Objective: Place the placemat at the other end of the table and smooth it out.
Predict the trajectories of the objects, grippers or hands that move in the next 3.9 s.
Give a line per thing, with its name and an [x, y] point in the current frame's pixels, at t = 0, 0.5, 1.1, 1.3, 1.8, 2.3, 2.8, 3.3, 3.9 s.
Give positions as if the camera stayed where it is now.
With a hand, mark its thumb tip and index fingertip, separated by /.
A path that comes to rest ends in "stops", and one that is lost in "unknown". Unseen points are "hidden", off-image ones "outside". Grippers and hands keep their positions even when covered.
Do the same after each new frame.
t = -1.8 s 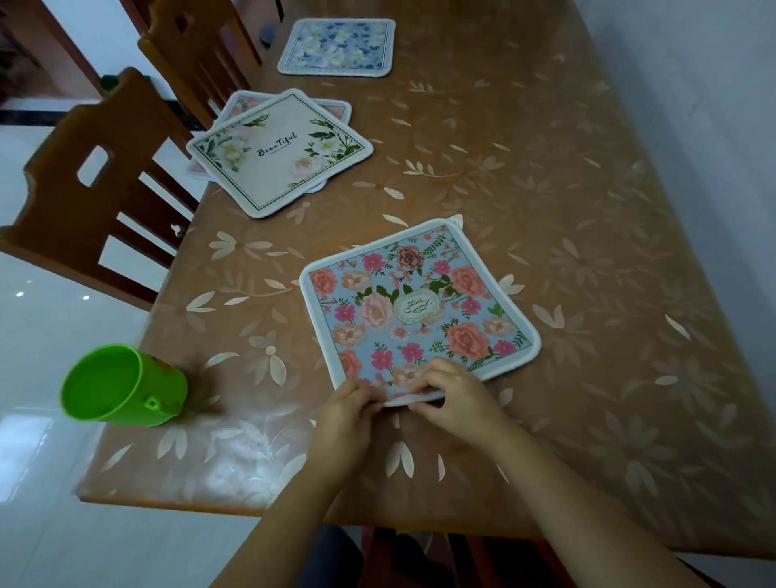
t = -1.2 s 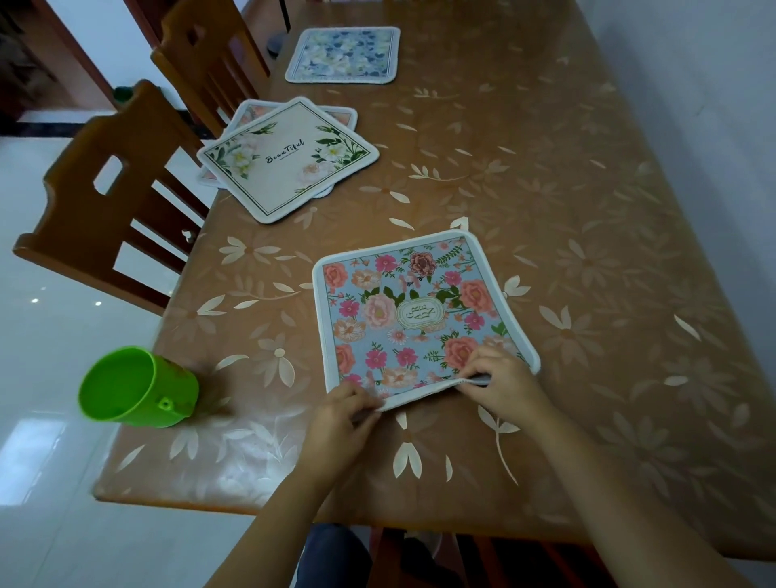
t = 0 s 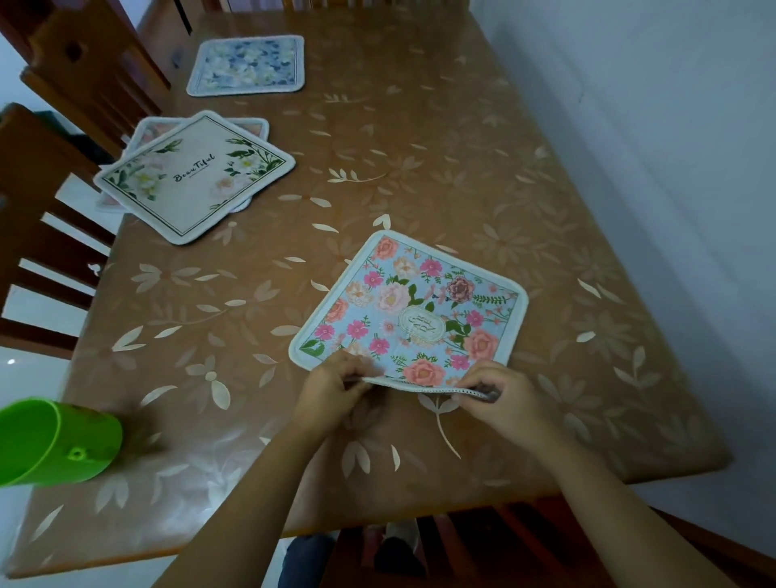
light blue placemat with pink roses: [420, 323] [395, 328] [383, 332] [382, 332] [381, 334] [405, 352] [406, 360] [408, 363] [410, 366]
left hand: [369, 381]/[377, 369] [341, 405]/[349, 403] [346, 430]/[348, 425] [334, 430]/[336, 428] [327, 440]/[330, 440] [350, 467]/[347, 464] [342, 492]/[343, 481] [342, 493]/[341, 480] [343, 495]/[339, 486]
right hand: [454, 398]/[454, 394] [386, 417]/[385, 409] [378, 420]/[385, 415] [424, 414]/[423, 405] [462, 406]/[458, 398] [480, 443]/[479, 432] [496, 446]/[494, 445] [508, 450]/[509, 450] [510, 456]/[511, 454]

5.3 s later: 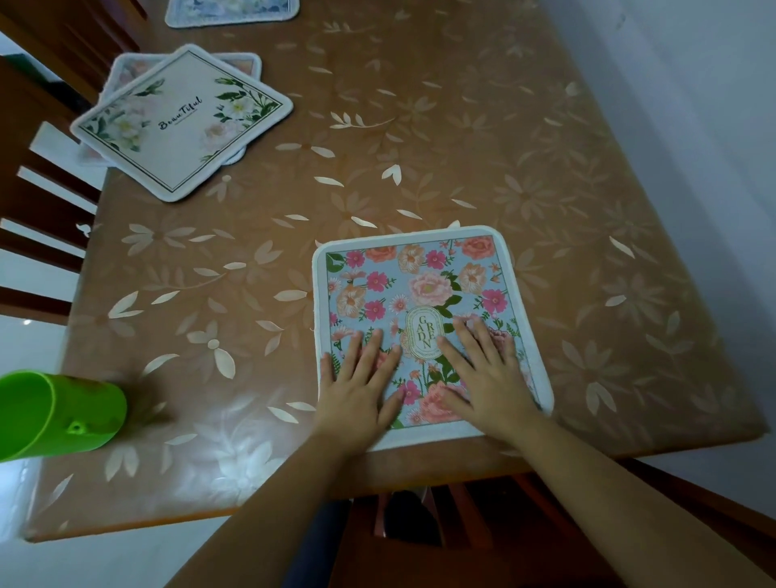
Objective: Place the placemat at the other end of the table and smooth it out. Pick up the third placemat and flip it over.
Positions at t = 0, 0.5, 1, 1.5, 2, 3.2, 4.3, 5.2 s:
left hand: [401, 384]/[395, 341] [386, 299]/[377, 264] [369, 292]/[353, 255] [397, 373]/[378, 324] [384, 404]/[370, 356] outside outside [9, 55]/[39, 48]
right hand: [437, 385]/[441, 338] [411, 303]/[415, 256] [436, 282]/[447, 240] [451, 387]/[461, 333] [408, 385]/[415, 342] outside outside [41, 92]/[67, 69]

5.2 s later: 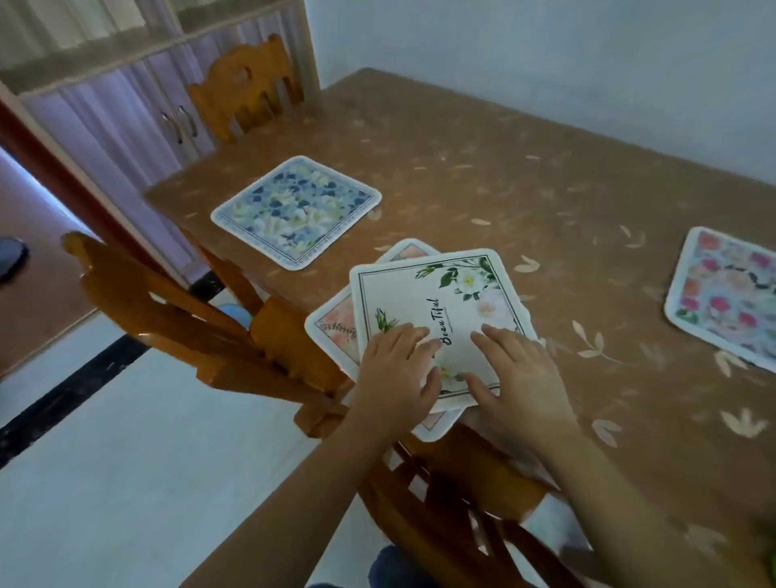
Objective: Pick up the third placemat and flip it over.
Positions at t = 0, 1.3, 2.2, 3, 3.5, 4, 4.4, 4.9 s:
white floral 'Beautiful' placemat: [441, 325] [443, 322] [295, 256] [103, 210] [72, 140] [46, 96] [56, 46] outside
left hand: [434, 367]/[431, 342] [439, 374]/[443, 368] [253, 228]/[255, 225] outside/[2, 141] outside outside outside outside
right hand: [467, 378]/[476, 337] [468, 374]/[472, 355] [303, 249]/[300, 249] [49, 152]/[42, 149] [31, 90]/[19, 84] [6, 46]/outside outside outside

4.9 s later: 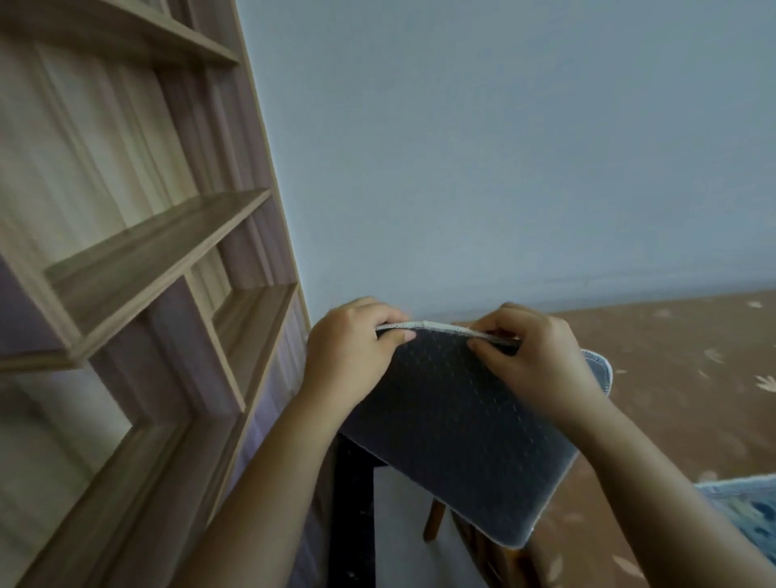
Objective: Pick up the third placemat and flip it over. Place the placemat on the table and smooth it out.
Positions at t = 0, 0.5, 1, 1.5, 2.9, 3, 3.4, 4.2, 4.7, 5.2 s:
white floral 'Beautiful' placemat: [455, 418] [515, 306] [521, 291] [603, 282] [579, 392] [577, 389] [570, 382] [550, 364] [545, 361] [540, 347]
left hand: [409, 328]/[406, 324] [484, 254]/[482, 247] [520, 253]/[520, 246] [606, 249]/[608, 247] [522, 407]/[527, 406] [521, 402]/[525, 399] [511, 390]/[518, 388] [493, 373]/[499, 367] [487, 362]/[489, 359] [504, 344]/[505, 344]
right hand: [474, 340]/[469, 341] [529, 263]/[528, 260] [554, 271]/[551, 267] [647, 274]/[646, 270] [531, 424]/[534, 419] [533, 425]/[537, 420] [533, 429]/[531, 419] [512, 395]/[513, 391] [515, 398]/[518, 395] [525, 373]/[526, 371]

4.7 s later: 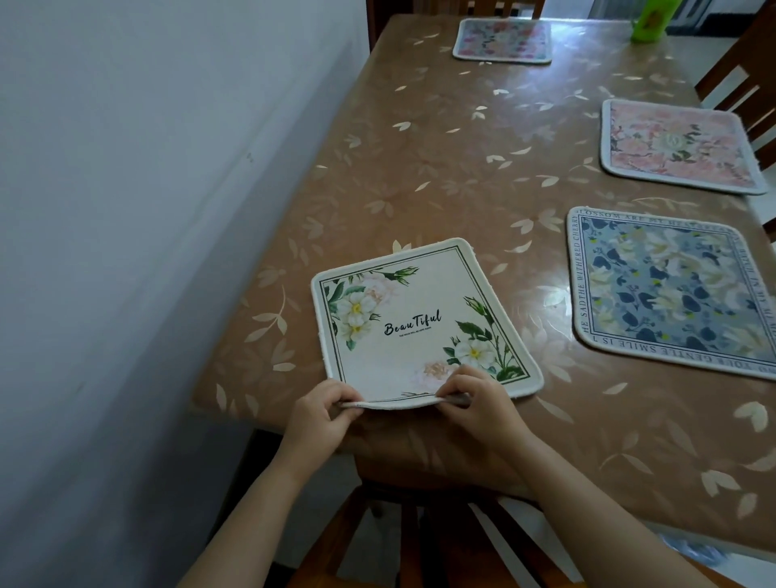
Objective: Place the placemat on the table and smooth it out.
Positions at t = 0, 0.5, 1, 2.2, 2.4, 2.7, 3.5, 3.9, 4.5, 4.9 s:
white floral 'Beautiful' placemat: [413, 324] [411, 322] [454, 295] [479, 282] [471, 299] [461, 317] [454, 328] [453, 334] stops
left hand: [360, 408]/[362, 404] [367, 369]/[372, 370] [389, 306]/[392, 300] [418, 318]/[420, 313] [405, 368]/[409, 364] [388, 392]/[394, 389] [389, 411]/[390, 409] [394, 418]/[390, 416] [387, 418]/[382, 416] [388, 420]/[383, 419]
right hand: [439, 403]/[438, 397] [436, 373]/[434, 370] [517, 306]/[522, 304] [515, 334]/[519, 332] [498, 385]/[498, 384] [489, 411]/[486, 410] [486, 430]/[486, 429] [485, 430]/[481, 428] [515, 446]/[506, 443] [515, 446]/[508, 448]

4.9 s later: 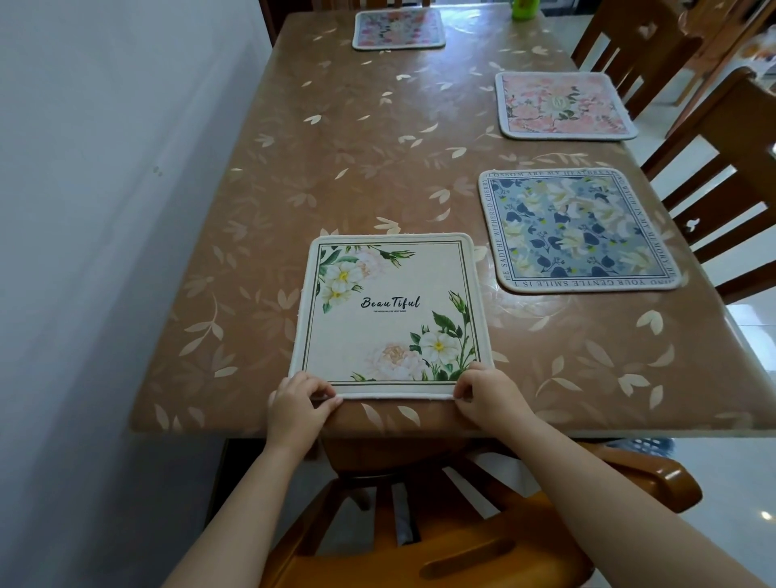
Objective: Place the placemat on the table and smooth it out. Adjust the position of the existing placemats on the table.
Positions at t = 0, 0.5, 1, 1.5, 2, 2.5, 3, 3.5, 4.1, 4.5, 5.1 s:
left hand: [340, 399]/[334, 398] [338, 401]/[332, 402] [364, 384]/[354, 341] [374, 301]/[365, 268] [363, 252]/[353, 228] [367, 304]/[349, 271] [382, 370]/[363, 336] [416, 372]/[398, 345] [759, 334]/[714, 306] outside outside
right hand: [461, 394]/[455, 397] [459, 394]/[455, 396] [427, 390]/[418, 351] [398, 304]/[400, 264] [398, 252]/[405, 223] [409, 309]/[417, 270] [406, 374]/[422, 333] [442, 354]/[450, 320] [760, 356]/[773, 317] outside outside

